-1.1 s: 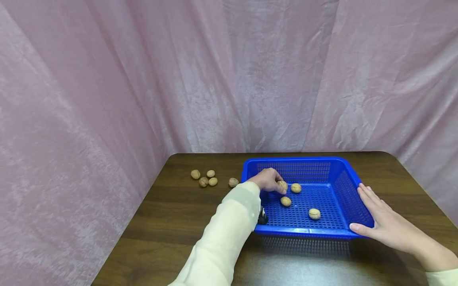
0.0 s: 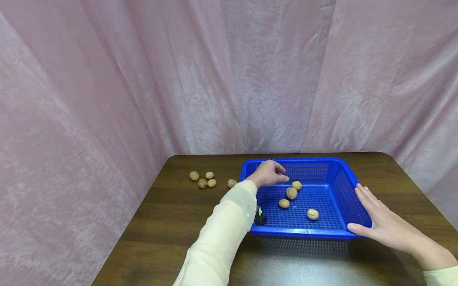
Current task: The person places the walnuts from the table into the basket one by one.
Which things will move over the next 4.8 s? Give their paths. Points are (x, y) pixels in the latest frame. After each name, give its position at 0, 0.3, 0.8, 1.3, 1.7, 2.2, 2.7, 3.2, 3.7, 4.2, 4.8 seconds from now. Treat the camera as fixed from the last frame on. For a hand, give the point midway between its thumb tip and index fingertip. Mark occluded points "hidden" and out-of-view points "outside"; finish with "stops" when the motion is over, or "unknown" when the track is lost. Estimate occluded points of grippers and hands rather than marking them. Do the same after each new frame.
darker brown walnut: (202, 184) (202, 184) (202, 184) (202, 184) (202, 184) (204, 183) (203, 183) (200, 185) (196, 183) (203, 178) (231, 175)
left hand: (284, 176) (277, 170) (238, 166) (204, 176) (201, 183) (202, 181) (202, 181) (200, 184) (197, 182) (204, 178) (231, 176)

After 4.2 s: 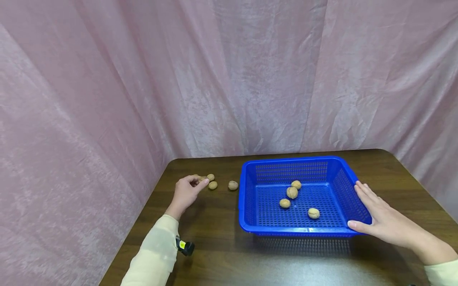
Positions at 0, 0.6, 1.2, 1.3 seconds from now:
darker brown walnut: (203, 180) (230, 177) (270, 166) (276, 164)
left hand: (204, 180) (231, 178) (272, 169) (277, 167)

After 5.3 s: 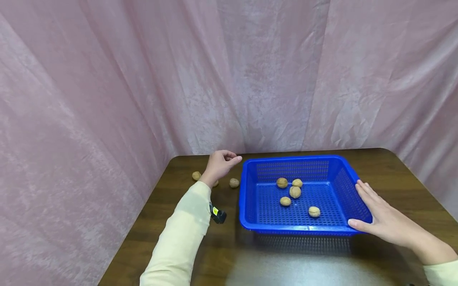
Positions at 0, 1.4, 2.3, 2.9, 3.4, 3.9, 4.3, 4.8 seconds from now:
walnut: (234, 183) (234, 183) (232, 180) (233, 164) (250, 157) (268, 154) (280, 155) (286, 163)
left hand: (237, 158) (234, 180) (232, 178) (234, 163) (251, 157) (269, 155) (282, 156) (287, 163)

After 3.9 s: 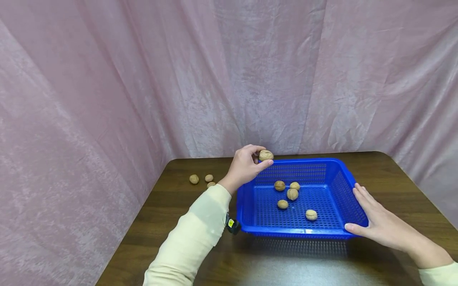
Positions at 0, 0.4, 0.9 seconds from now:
walnut: (266, 156) (278, 157) (284, 165)
left hand: (267, 157) (279, 158) (284, 165)

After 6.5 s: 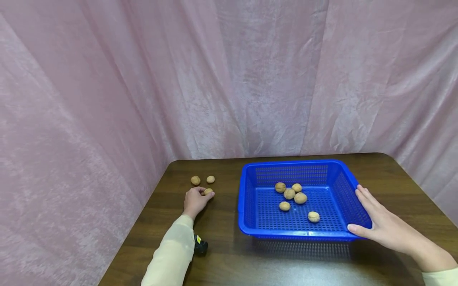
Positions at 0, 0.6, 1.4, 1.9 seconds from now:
walnut: (208, 191) (211, 180) (246, 175) (269, 174)
left hand: (208, 191) (212, 181) (247, 177) (269, 177)

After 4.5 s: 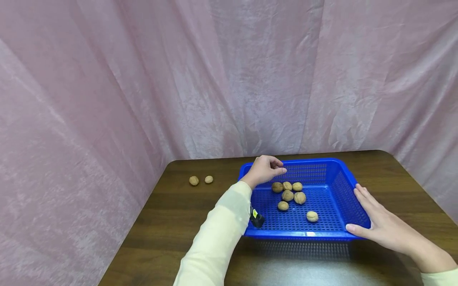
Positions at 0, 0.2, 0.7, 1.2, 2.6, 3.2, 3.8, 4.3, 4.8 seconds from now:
walnut: (194, 180) (194, 180) (194, 180) (194, 180) (194, 185) (195, 192) (210, 187) (232, 180) (262, 168)
left hand: (281, 168) (267, 162) (215, 164) (193, 176) (194, 183) (196, 189) (213, 184) (235, 180) (264, 168)

